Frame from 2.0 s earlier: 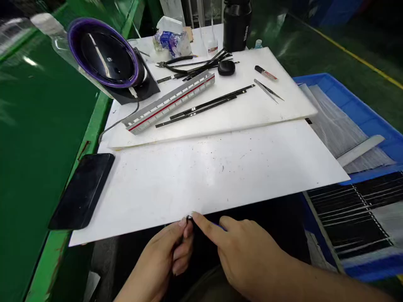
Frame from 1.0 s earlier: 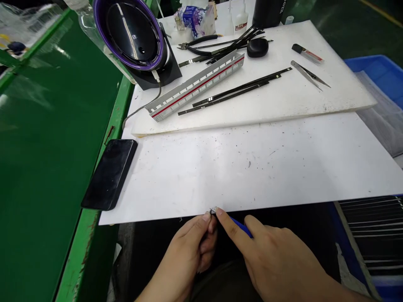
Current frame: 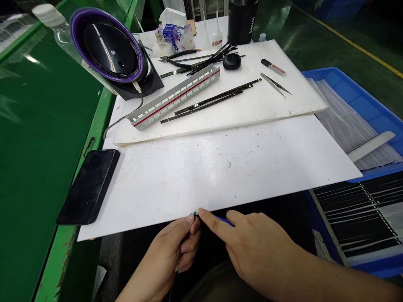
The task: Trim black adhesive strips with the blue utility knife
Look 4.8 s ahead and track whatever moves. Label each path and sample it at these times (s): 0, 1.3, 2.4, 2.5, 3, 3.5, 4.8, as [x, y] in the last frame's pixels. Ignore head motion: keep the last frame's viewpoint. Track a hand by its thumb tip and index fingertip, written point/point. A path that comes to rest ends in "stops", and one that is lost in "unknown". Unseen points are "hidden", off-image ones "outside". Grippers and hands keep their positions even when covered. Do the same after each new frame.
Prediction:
right hand: [232, 239]/[201, 211] [234, 239]/[202, 211] [233, 249]/[203, 212] [232, 244]/[202, 211] [231, 238]/[201, 210] [232, 241]/[202, 211] [226, 240]/[200, 211]

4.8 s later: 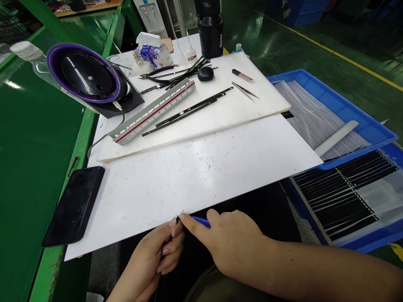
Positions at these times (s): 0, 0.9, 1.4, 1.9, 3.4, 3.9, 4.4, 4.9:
blue utility knife: [201, 221] [205, 216] [203, 220] [189, 211] [181, 213] [180, 217] hidden hidden
black adhesive strip: [177, 221] [179, 220] [178, 221] [175, 248] [170, 236] [176, 224] stops
left hand: [179, 217]/[176, 239] [179, 218]/[176, 241] [178, 218]/[176, 240] [177, 225]/[187, 231] [173, 219]/[182, 236] [176, 220]/[179, 240] [177, 220]/[181, 239] [178, 220]/[178, 244]
right hand: [210, 239]/[184, 215] [213, 232]/[184, 214] [217, 238]/[185, 216] [219, 229]/[191, 209] [210, 233]/[184, 213] [209, 240]/[181, 218] stops

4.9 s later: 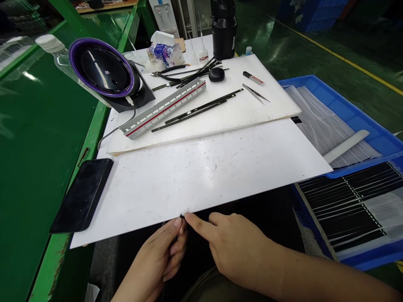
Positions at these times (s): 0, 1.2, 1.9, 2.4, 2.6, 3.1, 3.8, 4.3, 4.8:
blue utility knife: hidden hidden hidden hidden [185, 215] [191, 209] [237, 223] [211, 206] [182, 215]
black adhesive strip: [181, 219] [182, 218] [182, 217] [182, 218] [178, 222] [173, 231] [173, 246] [176, 240] [172, 229]
left hand: [183, 217]/[181, 240] [182, 216]/[177, 242] [181, 217]/[176, 244] [182, 217]/[178, 240] [182, 218]/[180, 236] [181, 226]/[188, 229] [178, 225]/[192, 230] [175, 220]/[191, 229] [176, 220]/[179, 237]
right hand: [214, 238]/[187, 215] [213, 234]/[186, 214] [212, 237]/[185, 215] [213, 235]/[188, 212] [214, 236]/[189, 211] [219, 232]/[193, 205] [250, 246]/[217, 216] [242, 237]/[212, 206] [212, 239]/[185, 215]

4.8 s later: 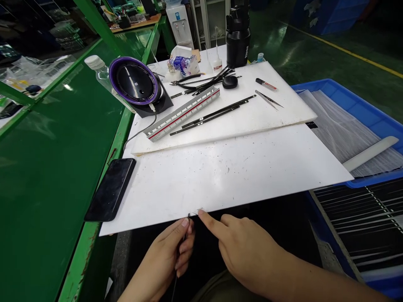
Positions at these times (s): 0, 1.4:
blue utility knife: [196, 213] [231, 173]
black adhesive strip: [188, 225] [199, 232]
left hand: [191, 216]/[194, 234] [202, 215]/[215, 218]
right hand: [225, 238]/[199, 213] [240, 181]/[218, 169]

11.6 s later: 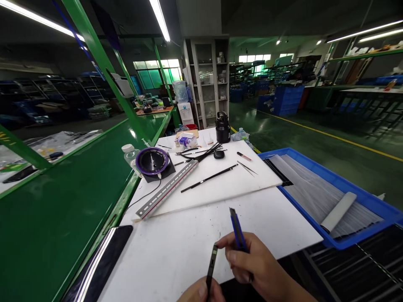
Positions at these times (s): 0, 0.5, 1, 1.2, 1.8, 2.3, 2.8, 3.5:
blue utility knife: [238, 233] [224, 248] [230, 295] [226, 297] [212, 291] [235, 301] [234, 298] [235, 295]
black adhesive strip: [211, 268] [205, 277] outside [202, 300] [206, 288] stops
right hand: [227, 253]/[220, 245] [215, 262]/[213, 250] outside/[222, 290] outside/[220, 288] outside/[214, 287] outside/[215, 288] outside/[215, 285] outside/[217, 281]

